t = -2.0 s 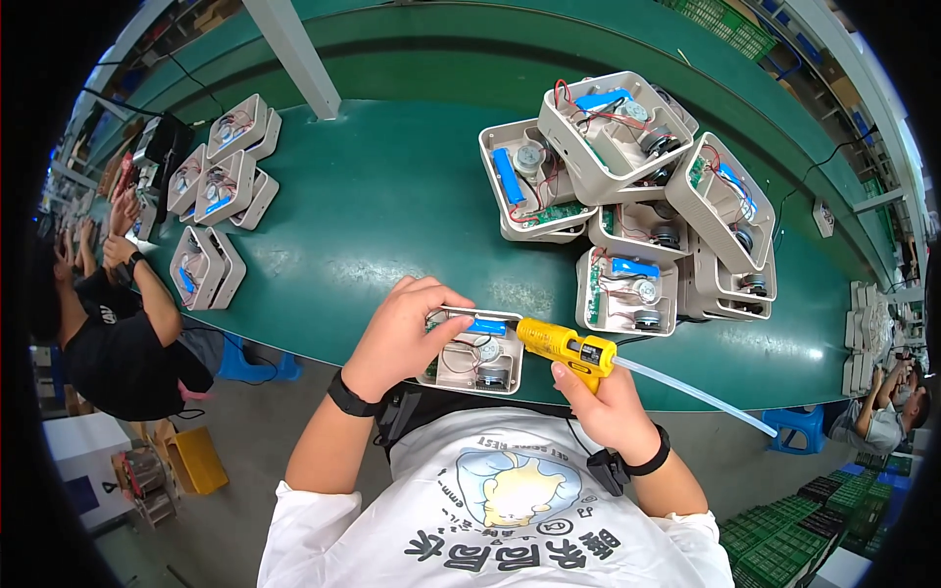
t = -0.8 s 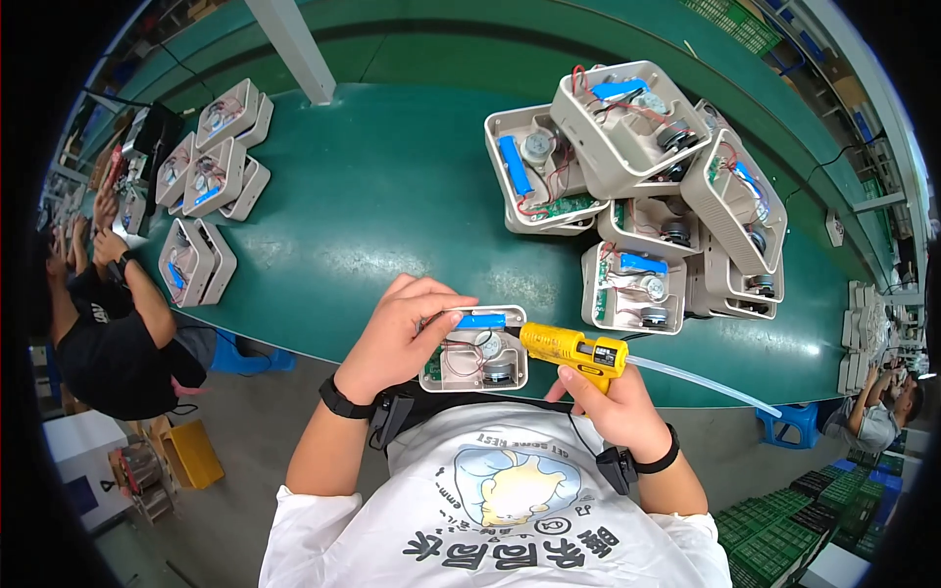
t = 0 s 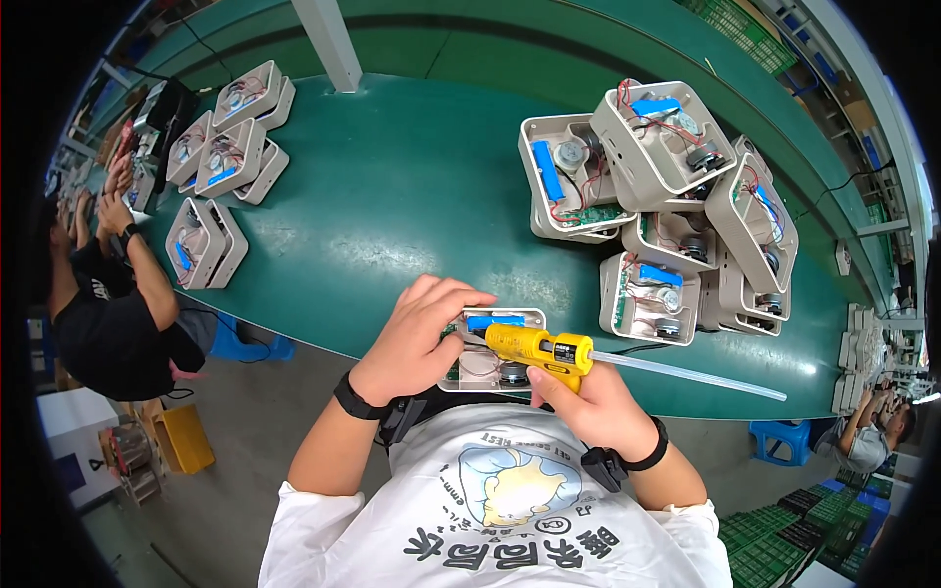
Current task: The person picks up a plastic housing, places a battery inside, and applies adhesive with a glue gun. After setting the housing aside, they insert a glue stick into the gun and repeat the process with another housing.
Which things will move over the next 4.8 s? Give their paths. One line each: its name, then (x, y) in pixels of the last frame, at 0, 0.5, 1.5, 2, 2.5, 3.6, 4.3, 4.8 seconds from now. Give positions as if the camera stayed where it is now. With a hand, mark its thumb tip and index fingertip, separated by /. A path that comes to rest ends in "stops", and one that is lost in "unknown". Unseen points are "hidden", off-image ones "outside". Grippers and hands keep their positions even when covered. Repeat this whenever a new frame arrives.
yellow hot glue gun: (541, 350) (559, 346) (549, 346) (546, 345) (612, 369) (572, 347) (578, 348) (619, 371)
beige plastic housing: (493, 348) (494, 349) (496, 348) (493, 346) (415, 225) (652, 71) stops
beige plastic housing: (193, 243) (193, 243) (193, 243) (193, 243) (193, 243) hidden (399, 230) (518, 353)
beige plastic housing: (225, 247) (225, 247) (225, 247) (225, 247) (225, 247) hidden (396, 256) (390, 252)
blue cylindrical battery: (496, 320) (487, 321) (496, 320) (494, 318) (397, 205) hidden hidden hidden
blue cylindrical battery: (184, 256) (184, 256) (184, 256) (184, 256) (184, 256) hidden hidden (520, 330)
left hand: (446, 338)/(488, 302) (445, 337)/(483, 304) (452, 338)/(482, 307) (437, 332)/(462, 303) (361, 255)/(361, 214) (231, 255)/(198, 236) (396, 302)/(390, 265) (479, 384)/(479, 354)
right hand: (532, 379)/(523, 370) (539, 376)/(536, 361) (538, 373)/(533, 367) (534, 375)/(528, 357) (592, 389)/(583, 362) (564, 369)/(548, 348) (566, 370)/(551, 346) (599, 387)/(587, 358)

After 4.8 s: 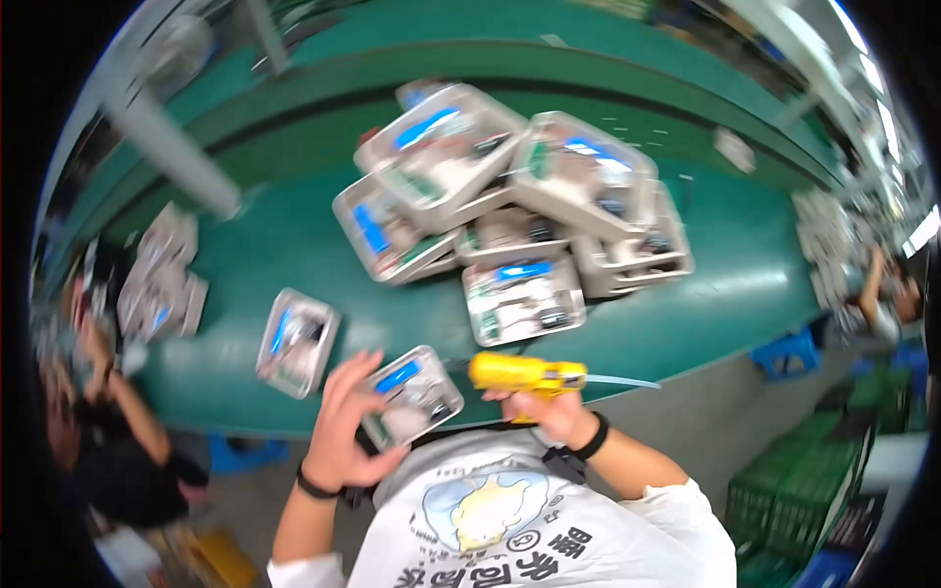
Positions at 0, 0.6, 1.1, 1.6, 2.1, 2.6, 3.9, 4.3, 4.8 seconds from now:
yellow hot glue gun: (526, 375) (535, 374) (445, 391) (478, 386) (497, 383) (505, 382) (507, 386) (453, 392) (442, 393)
beige plastic housing: (410, 397) (405, 402) (406, 402) (406, 402) (406, 402) (402, 402) (388, 402) (381, 405) (368, 408)
blue cylindrical battery: (396, 378) (378, 387) (300, 391) (338, 388) (359, 385) (363, 383) (361, 379) (354, 383) (345, 388)
left hand: (399, 435)/(384, 409) (393, 395)/(382, 383) (352, 391)/(336, 377) (362, 381)/(361, 361) (393, 388)/(380, 380) (388, 373)/(382, 357) (382, 389)/(392, 363) (373, 408)/(390, 363) (365, 404)/(373, 370)
right hand: (511, 397)/(492, 374) (522, 402)/(502, 386) (447, 415)/(440, 401) (472, 415)/(466, 403) (487, 408)/(486, 398) (490, 406)/(484, 399) (490, 412)/(487, 401) (449, 419)/(448, 412) (442, 419)/(438, 404)

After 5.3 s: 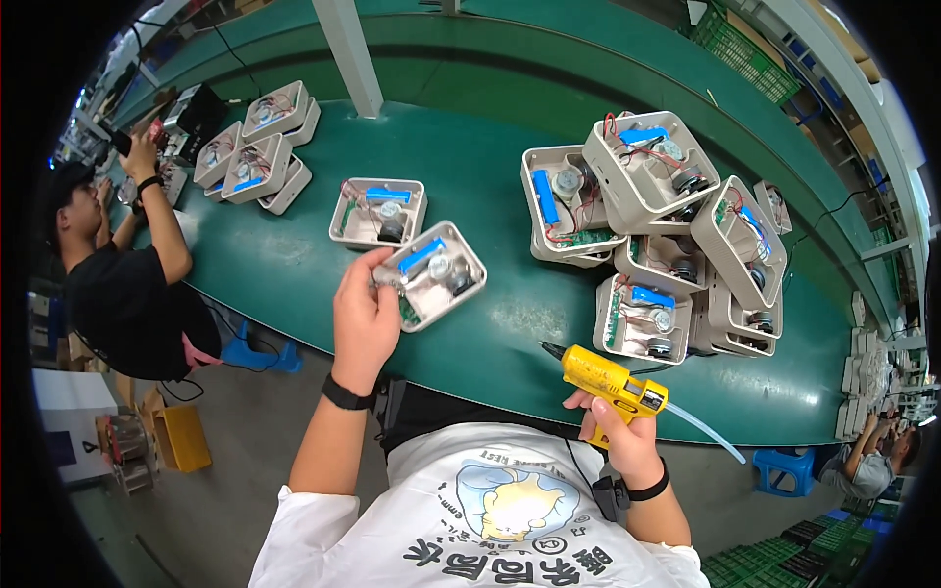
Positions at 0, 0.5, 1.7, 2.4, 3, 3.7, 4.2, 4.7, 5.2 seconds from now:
yellow hot glue gun: (613, 384) (617, 382) (624, 383) (629, 380) (550, 385) (585, 387) (581, 395) (585, 386) (592, 399)
beige plastic housing: (431, 275) (611, 100) (611, 100) (611, 100) (611, 100) hidden hidden hidden hidden
beige plastic housing: (378, 213) (380, 180) (467, 362) (474, 363) (491, 379) stops
blue cylindrical battery: (421, 254) (597, 99) (597, 99) (597, 99) hidden hidden hidden hidden hidden
blue cylindrical battery: (388, 194) (360, 176) (475, 336) (481, 338) (447, 311) (492, 352) (501, 360) stops
left hand: (391, 287)/(394, 256) (384, 222)/(378, 195) (455, 335)/(444, 329) (457, 346)/(449, 334) (449, 333)/(447, 321) (468, 356)/(467, 338) (480, 362)/(486, 348) (474, 359)/(466, 353) (475, 353)/(484, 339)
right hand: (592, 402)/(582, 374) (599, 401)/(586, 386) (610, 404)/(596, 397) (618, 400)/(605, 393) (539, 411)/(527, 394) (567, 410)/(563, 412) (569, 418)/(564, 408) (568, 407)/(560, 399) (572, 418)/(569, 408)

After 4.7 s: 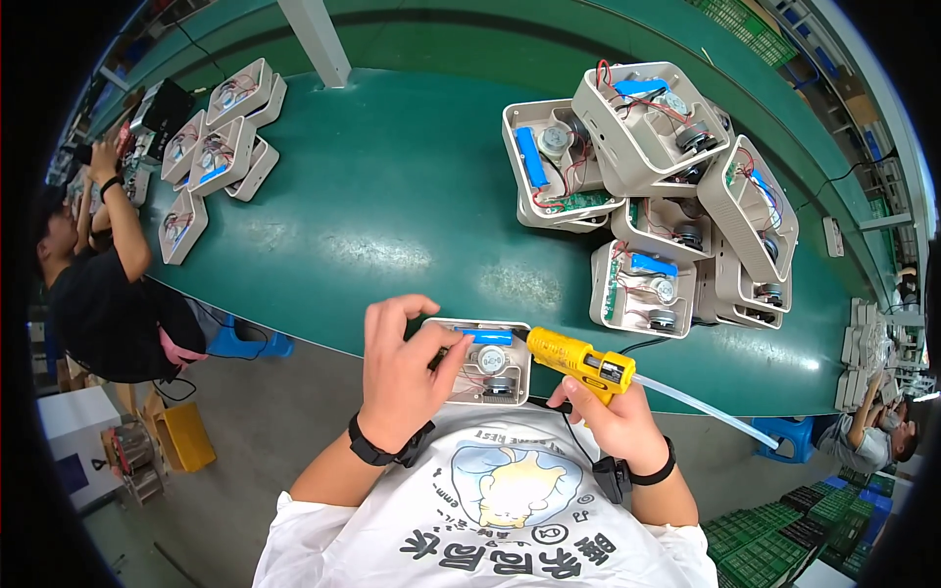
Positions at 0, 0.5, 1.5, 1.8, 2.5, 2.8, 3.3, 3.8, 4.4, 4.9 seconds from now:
yellow hot glue gun: (582, 362) (591, 376) (534, 370) (537, 367) (550, 365) (553, 358) (562, 357) (595, 352) (609, 345) (608, 345)
beige plastic housing: (479, 362) (482, 361) (476, 359) (471, 358) (463, 357) (459, 359) (456, 358) (433, 353) (473, 20) (473, 20)
beige plastic housing: (221, 156) (221, 156) (221, 156) (221, 156) (221, 156) (221, 156) (221, 156) (221, 156) (219, 158) (247, 188)
blue cylindrical battery: (487, 337) (487, 332) (461, 327) (456, 329) (451, 330) (450, 333) (449, 332) (426, 326) (454, 19) (454, 19)
blue cylindrical battery: (212, 175) (212, 175) (212, 175) (212, 175) (212, 175) (212, 175) (212, 175) (212, 175) (218, 188) (224, 201)
left hand: (461, 339)/(452, 334) (462, 331)/(471, 315) (438, 351)/(468, 311) (439, 352)/(467, 314) (438, 347)/(462, 314) (439, 351)/(463, 316) (436, 354)/(465, 316) (464, 385)/(436, 299) (257, 166)/(215, 150) (263, 234)/(253, 221)
right hand: (565, 385)/(556, 376) (569, 397)/(566, 385) (522, 394)/(518, 385) (523, 393)/(520, 384) (532, 396)/(523, 382) (534, 383)/(531, 384) (540, 383)/(538, 381) (573, 382)/(556, 373) (599, 370)/(582, 368) (599, 369)/(581, 367)

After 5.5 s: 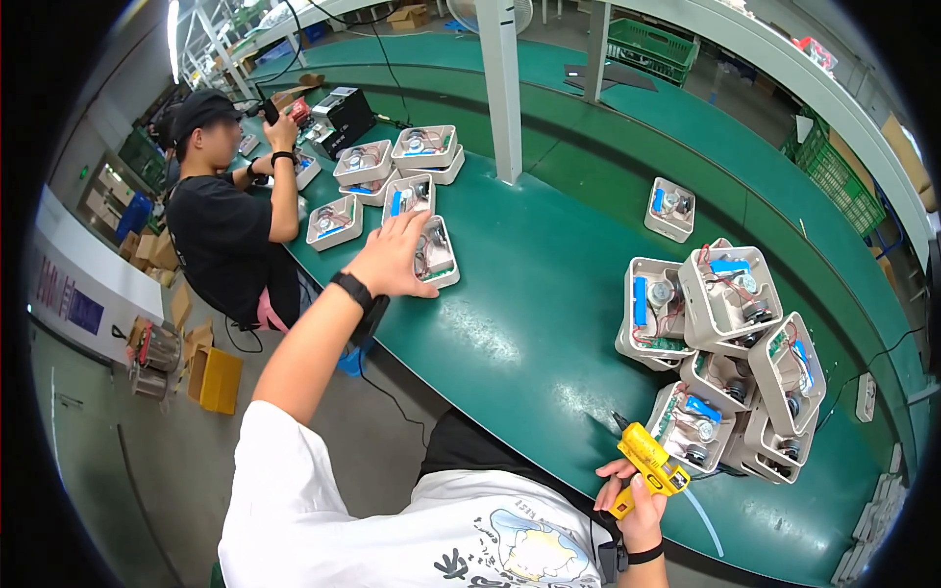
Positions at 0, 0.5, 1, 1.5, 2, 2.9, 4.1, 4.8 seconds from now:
yellow hot glue gun: (650, 462) (649, 462) (640, 477) (640, 476) (637, 477) (610, 470) (627, 477) (639, 473)
beige plastic housing: (410, 198) (504, 272) (533, 287) (548, 284) (558, 394) (569, 435) stops
beige plastic housing: (429, 253) (468, 349) (470, 362) stops
blue cylindrical battery: (396, 203) (493, 262) (532, 270) (548, 267) (571, 375) (571, 387) (583, 413) (584, 414)
left hand: (425, 280)/(425, 210) (433, 358)/(498, 309) (493, 350)/(487, 278) (520, 326)/(515, 250) (521, 414)/(550, 366) (546, 396)/(553, 379) (560, 423)/(571, 409) (558, 427)/(557, 413)
right hand: (637, 477)/(622, 474) (633, 479)/(618, 473) (621, 494)/(607, 483) (623, 493)/(607, 482) (621, 493)/(602, 483) (593, 485)/(586, 466) (608, 486)/(606, 491) (617, 481)/(614, 464)

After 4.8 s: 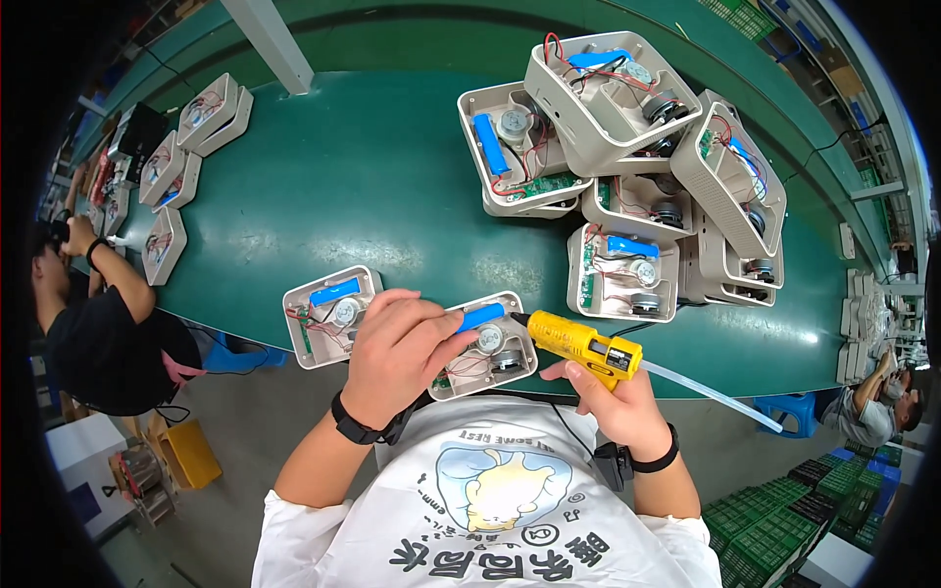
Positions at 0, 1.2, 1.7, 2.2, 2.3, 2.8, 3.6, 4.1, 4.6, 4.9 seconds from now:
yellow hot glue gun: (585, 347) (577, 348) (569, 354) (539, 352) (550, 351) (625, 362) (605, 346) (607, 349) (598, 349) (586, 351)
beige plastic housing: (479, 345) (479, 345) (468, 346) (461, 346) (461, 345) (406, 317) (433, 18) stops
beige plastic housing: (334, 316) (334, 316) (334, 316) (334, 316) (334, 316) (334, 316) (336, 317) (447, 335) stops
blue cylindrical battery: (479, 316) (474, 315) (453, 317) (446, 316) (447, 316) (392, 282) (418, 12) stops
blue cylindrical battery: (335, 291) (335, 291) (335, 291) (335, 291) (335, 291) (334, 292) (333, 293) (450, 307) (453, 306) (430, 292)
left hand: (464, 335)/(453, 323) (453, 320)/(457, 302) (456, 393)/(436, 346) (452, 393)/(432, 351) (452, 392)/(431, 350) (420, 379)/(386, 310) (353, 362)/(322, 252) (435, 340)/(432, 301) (434, 319)/(428, 304) (418, 304)/(411, 288)
right hand: (563, 368)/(553, 347) (562, 375)/(557, 369) (550, 381)/(540, 369) (527, 381)/(526, 371) (532, 377)/(531, 369) (593, 391)/(568, 357) (590, 368)/(573, 365) (591, 371)/(572, 366) (580, 371)/(562, 360) (564, 373)/(546, 339)

